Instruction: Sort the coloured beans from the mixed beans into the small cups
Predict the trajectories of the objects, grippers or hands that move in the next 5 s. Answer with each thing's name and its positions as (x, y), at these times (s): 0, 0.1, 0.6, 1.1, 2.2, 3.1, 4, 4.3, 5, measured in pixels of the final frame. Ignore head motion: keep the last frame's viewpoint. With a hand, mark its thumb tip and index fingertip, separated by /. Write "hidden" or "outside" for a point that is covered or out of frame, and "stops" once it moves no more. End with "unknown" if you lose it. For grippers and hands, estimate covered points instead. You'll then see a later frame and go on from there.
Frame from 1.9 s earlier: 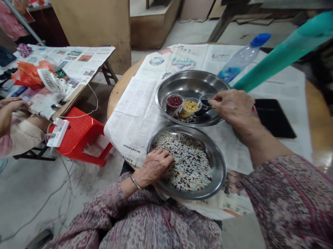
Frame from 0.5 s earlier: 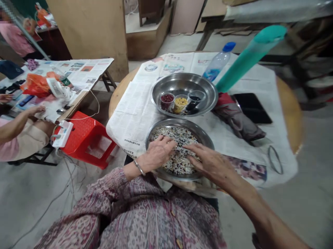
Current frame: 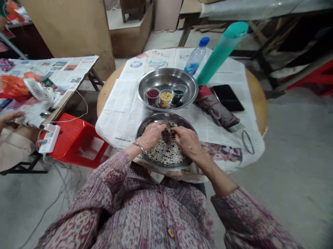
left hand: (159, 130)/(165, 130) (156, 132)/(160, 131) (162, 136)/(167, 135) (162, 138)/(167, 134) (160, 135)/(163, 131) (166, 140)/(171, 140) (175, 144)/(179, 142) (161, 130)/(164, 130) (177, 150)/(181, 150)
right hand: (176, 133)/(170, 131) (177, 136)/(173, 133) (172, 136)/(165, 132) (170, 138)/(167, 138) (167, 135)/(165, 135) (178, 144)/(172, 141) (187, 144)/(180, 138) stops

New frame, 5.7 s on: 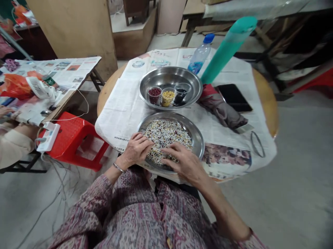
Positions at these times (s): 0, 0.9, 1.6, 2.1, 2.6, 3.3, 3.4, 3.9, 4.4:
small red bean: hidden hidden (161, 115) (152, 93) (152, 92) hidden hidden hidden hidden
right hand: (163, 157)/(160, 151) (160, 155)/(157, 155) (162, 116)/(159, 117) (155, 95)/(153, 94) (153, 90)/(152, 91) (162, 134)/(158, 135) (168, 131)/(166, 130) (155, 139)/(150, 139) (156, 150)/(154, 150)

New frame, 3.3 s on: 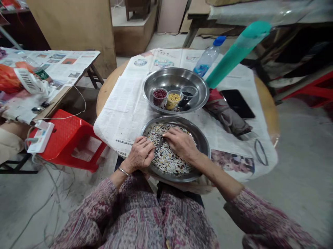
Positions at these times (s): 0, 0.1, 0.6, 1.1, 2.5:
left hand: (154, 149)/(154, 153) (154, 149)/(154, 153) (154, 149)/(153, 153) (154, 149)/(153, 153) (177, 159)/(181, 161)
right hand: (166, 138)/(162, 139) (173, 135)/(170, 134) (159, 143)/(153, 143) (160, 155)/(157, 155) (194, 152)/(186, 150)

